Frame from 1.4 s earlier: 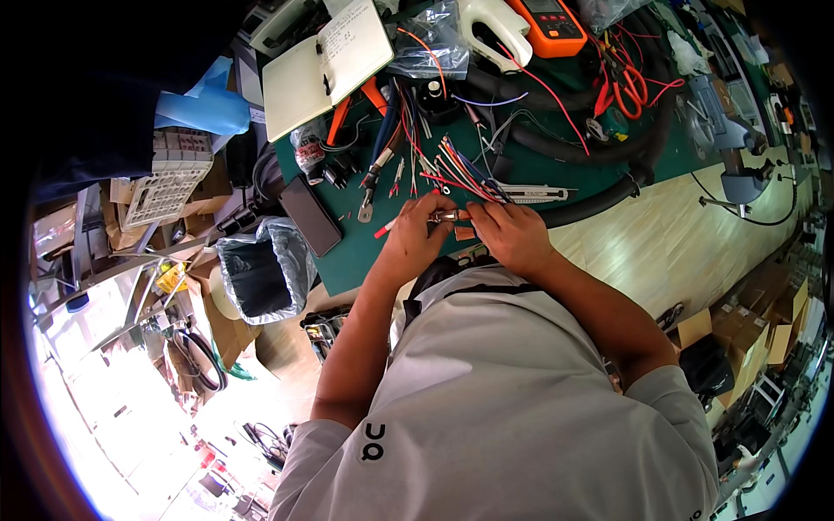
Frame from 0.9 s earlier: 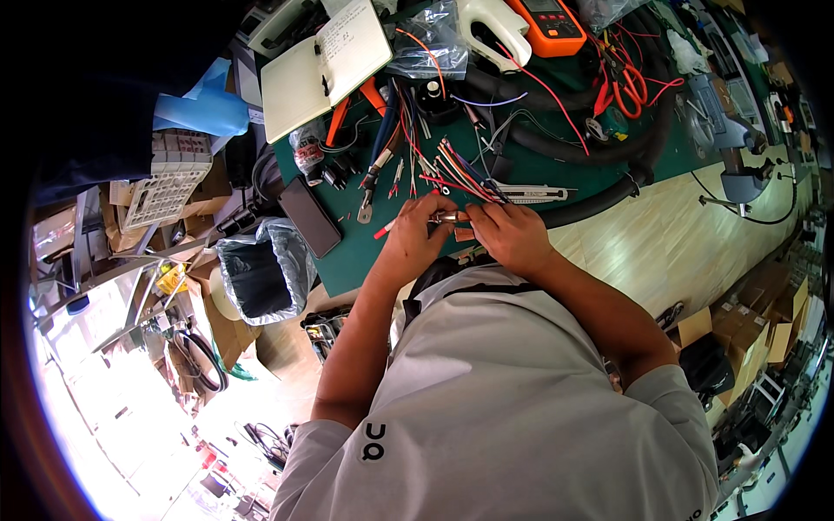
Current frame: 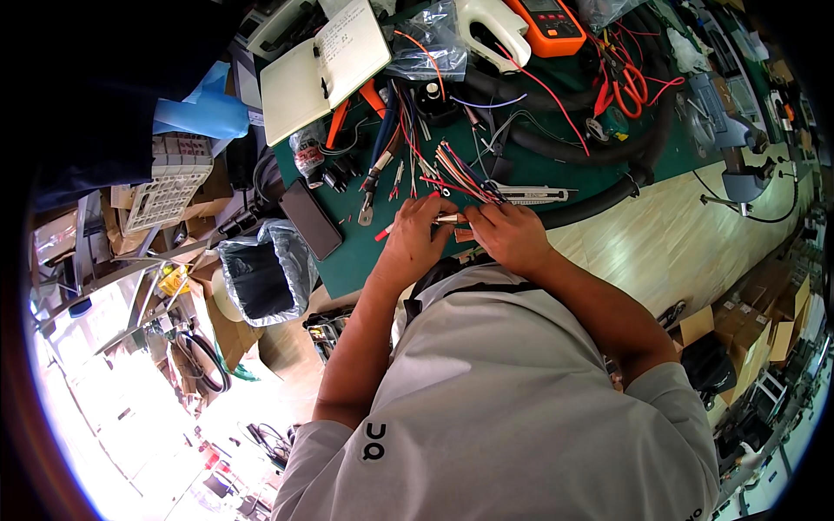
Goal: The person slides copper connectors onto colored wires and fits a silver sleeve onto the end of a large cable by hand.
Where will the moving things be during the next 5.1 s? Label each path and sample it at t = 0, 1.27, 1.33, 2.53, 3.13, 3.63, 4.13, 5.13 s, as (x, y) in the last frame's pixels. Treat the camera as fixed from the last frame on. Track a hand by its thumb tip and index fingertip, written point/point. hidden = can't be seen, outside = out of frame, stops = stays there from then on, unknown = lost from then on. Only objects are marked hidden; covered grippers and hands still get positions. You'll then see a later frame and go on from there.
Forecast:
left hand: (446, 227)/(451, 212) (456, 224)/(455, 213) (455, 223)/(453, 213) (454, 235)/(458, 227) (447, 252)/(447, 240) (447, 243)/(447, 232) (451, 207)/(448, 201) (452, 207)/(450, 207)
right hand: (467, 235)/(473, 211) (471, 233)/(473, 214) (471, 233)/(473, 215) (527, 295)/(531, 281) (482, 278)/(487, 270) (491, 277)/(496, 269) (505, 239)/(510, 234) (469, 212)/(471, 205)

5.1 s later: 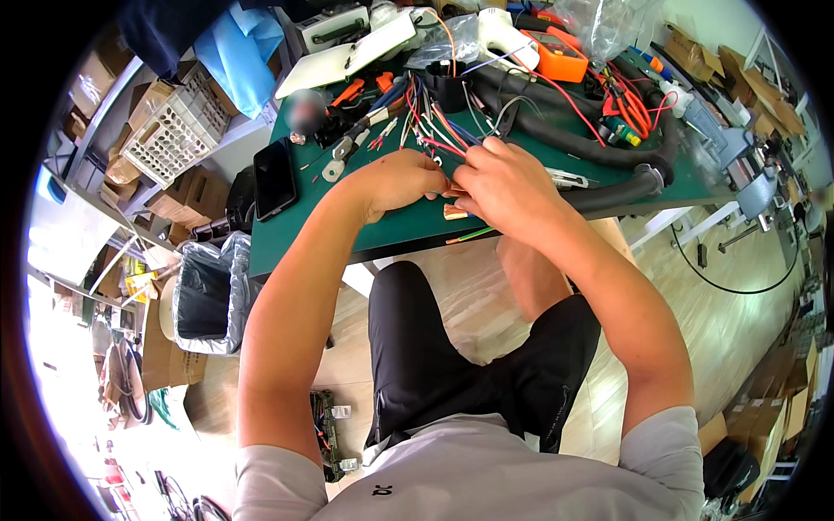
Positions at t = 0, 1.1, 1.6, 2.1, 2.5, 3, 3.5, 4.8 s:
silver connector sleeve with orange ring: (435, 191) (430, 185) (432, 185) (432, 186) (432, 187) (432, 187) (433, 187) (424, 167)
left hand: (445, 184)/(442, 195) (425, 196)/(441, 181) (429, 196)/(444, 183) (430, 197)/(445, 182) (430, 198)/(443, 181) (431, 197)/(443, 179) (432, 198)/(443, 178) (413, 175)/(433, 147)

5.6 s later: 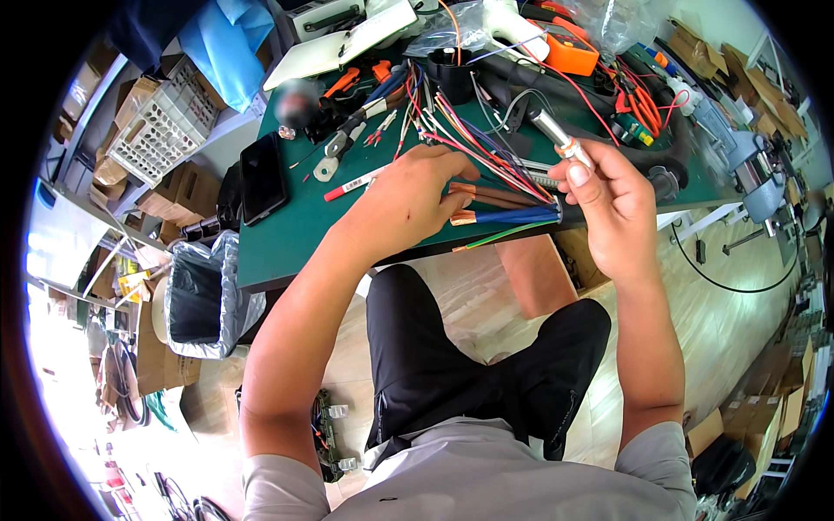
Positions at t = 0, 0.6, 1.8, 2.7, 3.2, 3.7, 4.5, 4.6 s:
silver connector sleeve with orange ring: (560, 139) (566, 154) (545, 178) (563, 184) (559, 181) (493, 167) (528, 163) (529, 164)
left hand: (462, 196)/(468, 175) (458, 195)/(461, 186) (449, 223)/(447, 211) (451, 220)/(453, 208) (441, 218)/(429, 213) (459, 198)/(448, 134) (461, 197)/(465, 184) (460, 197)/(466, 184)
right hand: (572, 165)/(559, 146) (577, 177)/(565, 160) (557, 199)/(548, 182) (573, 207)/(563, 189) (571, 205)/(561, 187) (511, 186)/(513, 163) (542, 184)/(540, 168) (542, 184)/(540, 168)

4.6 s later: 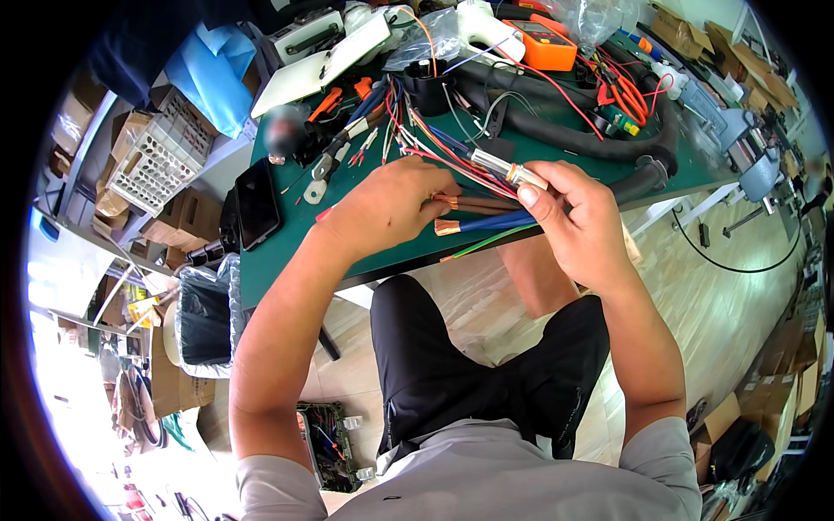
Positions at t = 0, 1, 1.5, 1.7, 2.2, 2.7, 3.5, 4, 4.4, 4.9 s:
silver connector sleeve with orange ring: (506, 169) (494, 177) (415, 197) (401, 203) (396, 204) (410, 204) (400, 202) (405, 201) stops
large black cable with colored wires: (623, 189) (623, 189) (623, 189) (598, 197) (592, 198) (586, 202) (569, 205) stops
left hand: (444, 207)/(449, 195) (410, 172)/(404, 145) (410, 206)/(405, 197) (396, 208)/(392, 200) (392, 212)/(387, 202) (404, 209)/(400, 198) (389, 206)/(383, 194) stops
right hand: (519, 189)/(518, 172) (508, 197)/(508, 174) (462, 204)/(462, 178) (462, 206)/(463, 188) (468, 206)/(469, 199) (464, 208)/(470, 202) (450, 219)/(459, 201) (449, 222)/(463, 201) stops

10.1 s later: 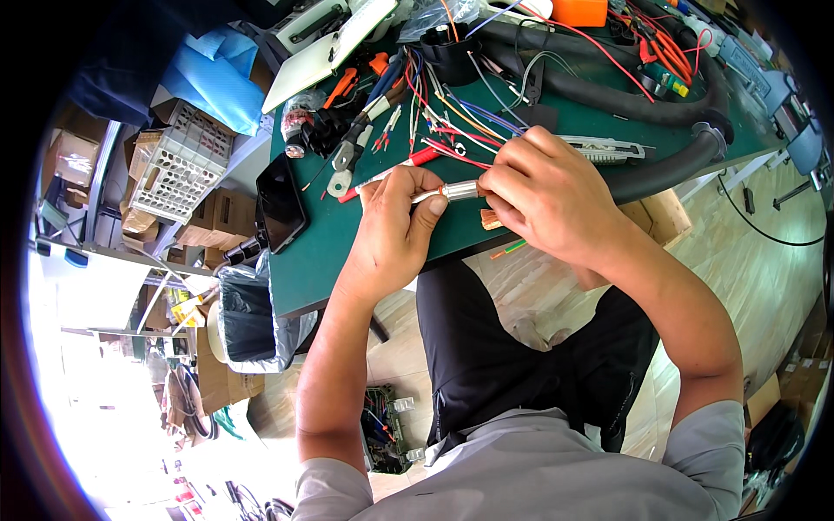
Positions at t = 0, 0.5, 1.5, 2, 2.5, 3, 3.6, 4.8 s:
silver connector sleeve with orange ring: (451, 191) (452, 192) (454, 192) (453, 192) (452, 190) (445, 194) (483, 226) (424, 229)
large black cable with colored wires: (623, 184) (623, 184) (625, 185) (624, 185) (624, 184) (625, 185) (641, 180) (672, 168)
left hand: (443, 198)/(434, 187) (443, 198)/(433, 187) (442, 199)/(433, 186) (442, 199)/(434, 186) (442, 198)/(433, 186) (435, 200)/(425, 187) (478, 240)/(461, 211) (406, 227)/(426, 216)
right hand: (495, 207)/(501, 191) (495, 205)/(501, 189) (494, 209)/(507, 198) (495, 200)/(499, 183) (494, 201)/(501, 188) (496, 198)/(493, 179) (509, 247)/(496, 197) (522, 196)/(525, 173)

